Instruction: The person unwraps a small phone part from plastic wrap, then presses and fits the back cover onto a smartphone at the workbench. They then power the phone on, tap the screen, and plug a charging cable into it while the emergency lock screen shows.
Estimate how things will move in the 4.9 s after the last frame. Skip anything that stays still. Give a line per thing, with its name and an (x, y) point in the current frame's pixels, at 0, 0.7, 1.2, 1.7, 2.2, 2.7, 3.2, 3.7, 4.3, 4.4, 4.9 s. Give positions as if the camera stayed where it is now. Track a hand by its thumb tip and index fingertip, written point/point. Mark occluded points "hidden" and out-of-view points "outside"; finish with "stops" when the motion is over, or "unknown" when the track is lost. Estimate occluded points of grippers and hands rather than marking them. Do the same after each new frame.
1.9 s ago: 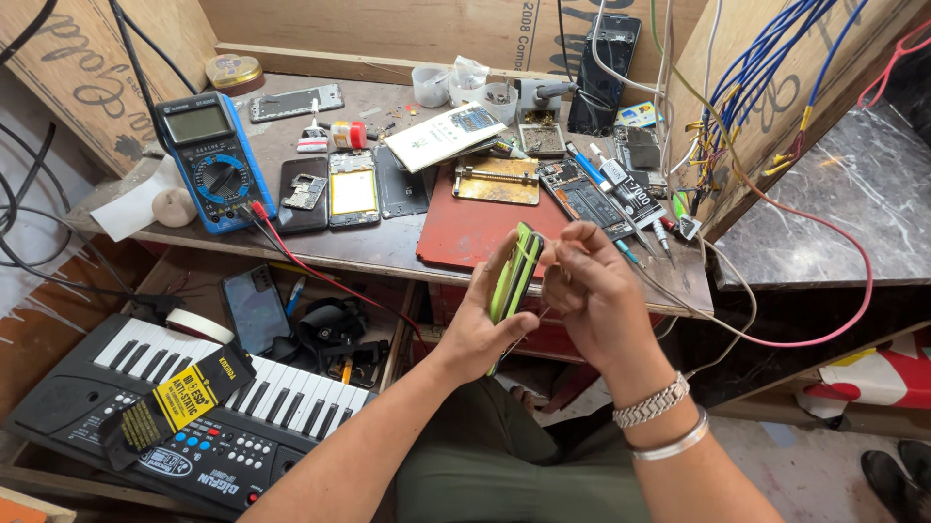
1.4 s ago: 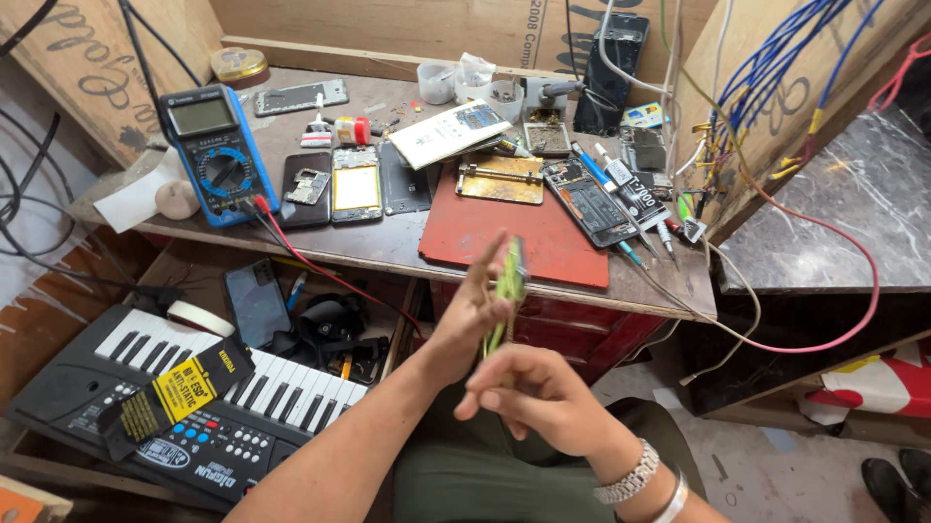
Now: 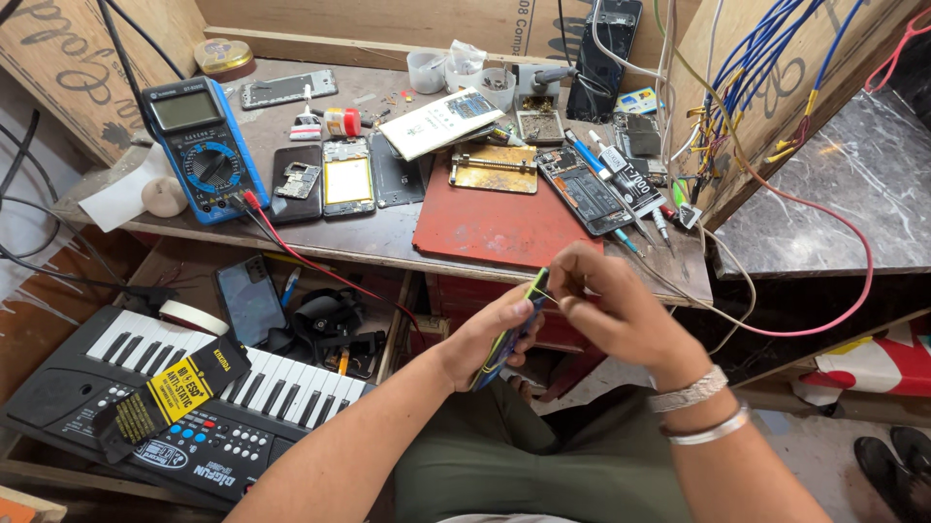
smartphone with green back: (514, 328) (480, 290) (479, 283) (420, 263) (449, 262) (468, 219) stops
yellow rubber bands: (545, 295) (577, 292) (505, 309) (538, 341) (565, 368) (588, 391) (585, 363) (551, 355) (542, 348) (538, 350) (528, 333)
left hand: (524, 304)/(552, 290) (447, 251)/(510, 237) (451, 251)/(497, 238) (374, 228)/(427, 209) (401, 238)/(441, 240) (442, 208)/(463, 209) (501, 301)/(512, 293) (532, 364)/(552, 360) (527, 333)/(538, 356) (524, 331)/(527, 360) (508, 318)/(531, 316)
right hand: (566, 305)/(557, 291) (551, 308)/(556, 278) (487, 343)/(507, 335) (504, 433)/(495, 419) (556, 437)/(552, 424) (578, 398)/(571, 375) (587, 370)/(585, 335) (552, 376)/(554, 304) (569, 343)/(566, 303) (570, 346)/(568, 300) (533, 358)/(554, 310)

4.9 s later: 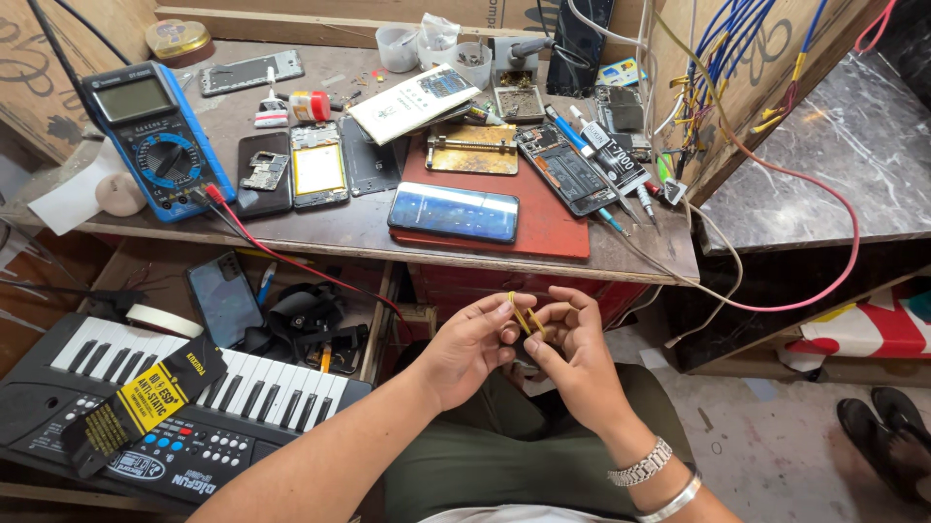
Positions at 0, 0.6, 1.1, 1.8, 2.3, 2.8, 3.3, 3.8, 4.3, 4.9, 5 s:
yellow rubber bands: (525, 320) (526, 313) (531, 324) (523, 329) (533, 331) (523, 289) (520, 283) (353, 244) (354, 276) (389, 272) (407, 276)
left hand: (505, 306)/(528, 302) (519, 333)/(538, 297) (521, 332)/(531, 320) (519, 340)/(521, 335) (531, 343)/(534, 344) (525, 303)/(531, 299) (524, 296)/(519, 287) (363, 252)/(354, 249) (353, 281)/(345, 275) (389, 279)/(391, 265) (407, 283)/(409, 269)
right hand: (532, 345)/(551, 294) (540, 352)/(538, 330) (545, 343)/(548, 330) (540, 342)/(563, 304) (548, 334)/(555, 322) (580, 263)/(592, 247) (594, 212)/(596, 205) (592, 205)/(594, 198) (592, 205)/(594, 198) (596, 207)/(598, 197) (599, 207)/(603, 199)

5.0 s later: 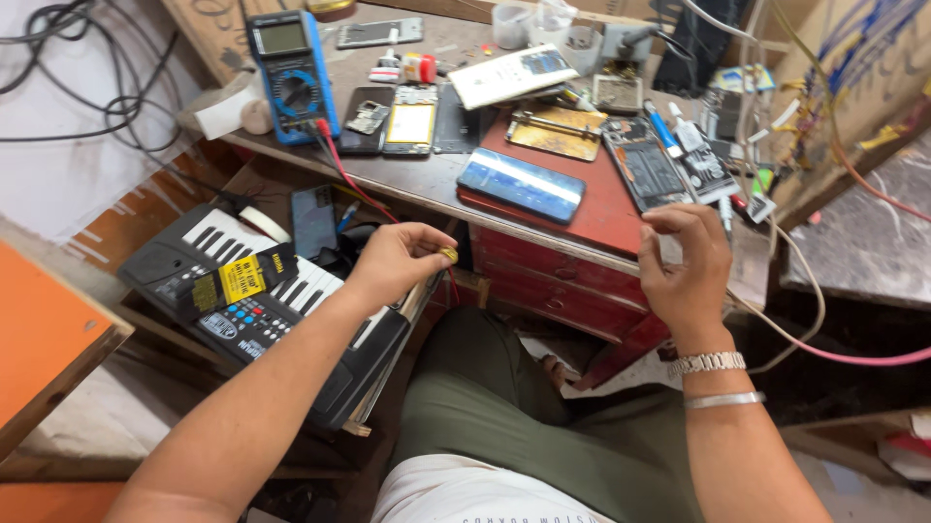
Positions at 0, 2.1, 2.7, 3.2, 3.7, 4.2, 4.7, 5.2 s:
smartphone with green back: (521, 185) (521, 185) (521, 185) (521, 185) (521, 185) (521, 185) (521, 185) (483, 158)
left hand: (447, 261)/(453, 248) (673, 256)/(667, 232) (670, 247)/(664, 223) (673, 247)/(667, 223) (678, 242)/(676, 221) (679, 239)/(679, 224) (604, 274)/(608, 258) (473, 167)/(457, 123)
right hand: (649, 229)/(654, 221) outside outside outside (752, 283)/(770, 269) (911, 345)/outside (716, 281)/(722, 269) (528, 209)/(546, 155)

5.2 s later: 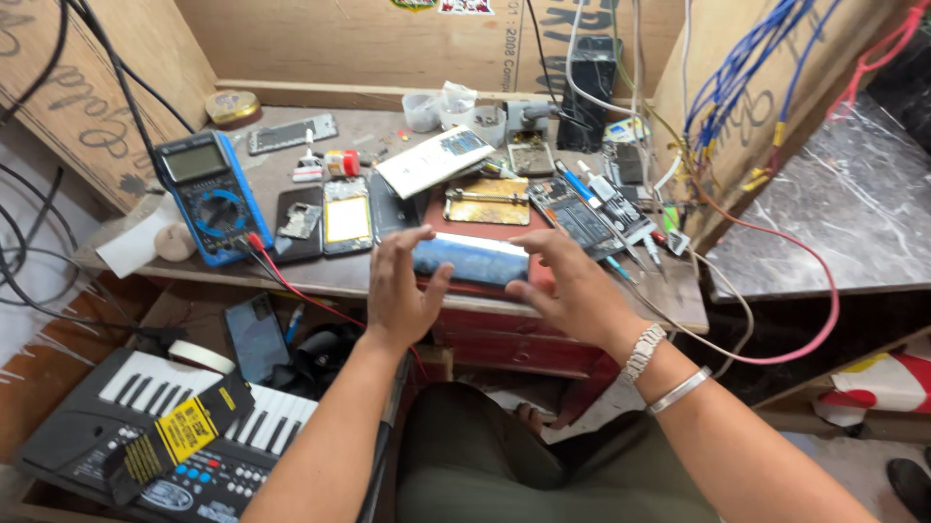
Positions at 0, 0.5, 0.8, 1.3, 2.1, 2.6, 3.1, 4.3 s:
smartphone with green back: (470, 260) (458, 256) (477, 228) (506, 205) (503, 194) (518, 200) stops
left hand: (452, 262)/(431, 228) (445, 263)/(415, 228) (452, 257)/(422, 216) (501, 222)/(510, 205) (495, 204)/(493, 178) (499, 208)/(497, 174) (510, 235)/(498, 176) (514, 230)/(496, 175)
right hand: (512, 291)/(517, 242) (483, 302)/(484, 230) (485, 279)/(512, 214) (507, 259)/(536, 188) (520, 250)/(512, 202) (517, 250)/(518, 203) (528, 250)/(520, 207) (523, 234)/(520, 205)

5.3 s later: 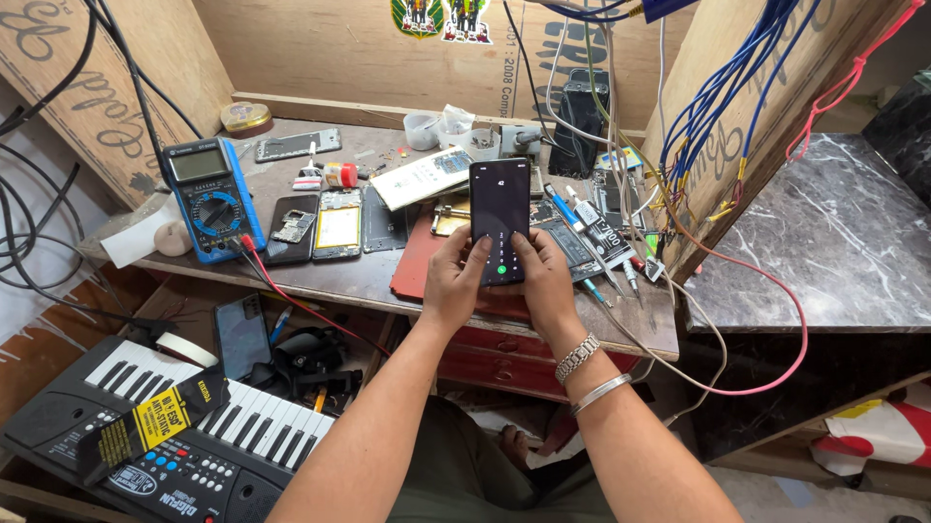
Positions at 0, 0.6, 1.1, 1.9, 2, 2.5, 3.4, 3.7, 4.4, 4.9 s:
smartphone with green back: (499, 221) (499, 220) (498, 221) (488, 221) (489, 220) (470, 220) (465, 246) stops
white charging cable: hidden hidden hidden hidden hidden hidden (647, 380) (647, 380) (695, 405) (656, 433)
left hand: (492, 236)/(494, 224) (498, 246)/(491, 227) (493, 243)/(487, 224) (480, 228)/(489, 216) (479, 227)/(489, 215) (472, 216)/(480, 200) (436, 222)/(475, 220) (438, 222)/(475, 222) stops
right hand: (519, 230)/(506, 235) (509, 239)/(503, 239) (505, 244)/(503, 238) (509, 274)/(496, 222) (505, 275)/(495, 223) (491, 258)/(479, 221) (730, 444)/(715, 450) (679, 413)/(674, 407) (682, 442)/(687, 444) (723, 466)/(711, 445)

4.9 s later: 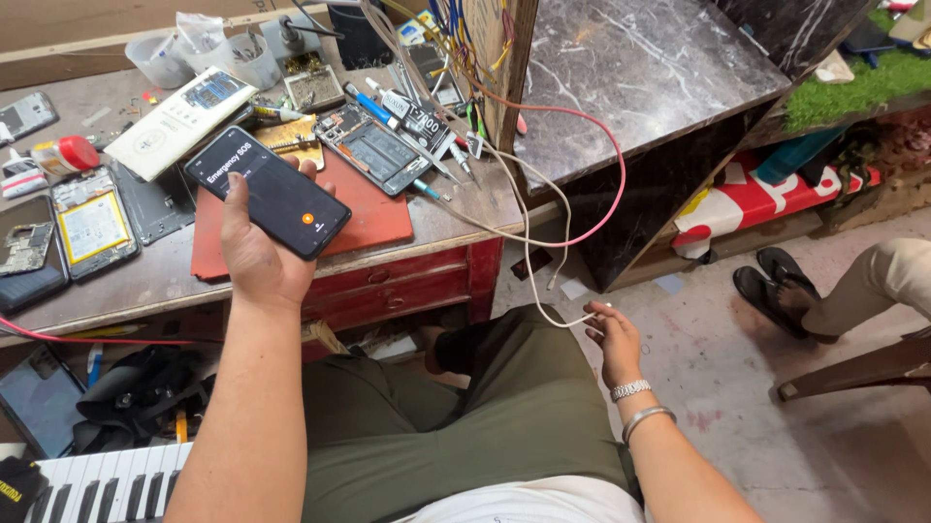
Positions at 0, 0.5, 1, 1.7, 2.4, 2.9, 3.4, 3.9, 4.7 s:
smartphone with green back: (268, 192) (267, 192) (267, 193) (280, 190) (292, 187) (286, 185) (283, 186) (285, 185) (290, 183)
white charging cable: (535, 296) (516, 301) (519, 298) hidden hidden hidden hidden hidden hidden
charging cable with teal plug: (483, 227) (483, 227) (483, 227) (483, 227) (483, 227) (483, 227) (429, 177) (444, 183) (444, 182)
left hand: (226, 175)/(271, 160) (226, 176)/(272, 160) (226, 177)/(270, 160) (244, 171)/(290, 158) (257, 168)/(300, 155) (251, 167)/(298, 155) (247, 163)/(295, 150) (250, 164)/(296, 151) (257, 162)/(294, 148)
right hand: (595, 299)/(583, 286) (613, 284)/(642, 260) (588, 295)/(611, 273) (574, 280)/(571, 273) (516, 217)/(513, 201) (527, 155)/(526, 139) (429, 188)/(443, 180) (424, 180)/(438, 178) (425, 181)/(444, 178)

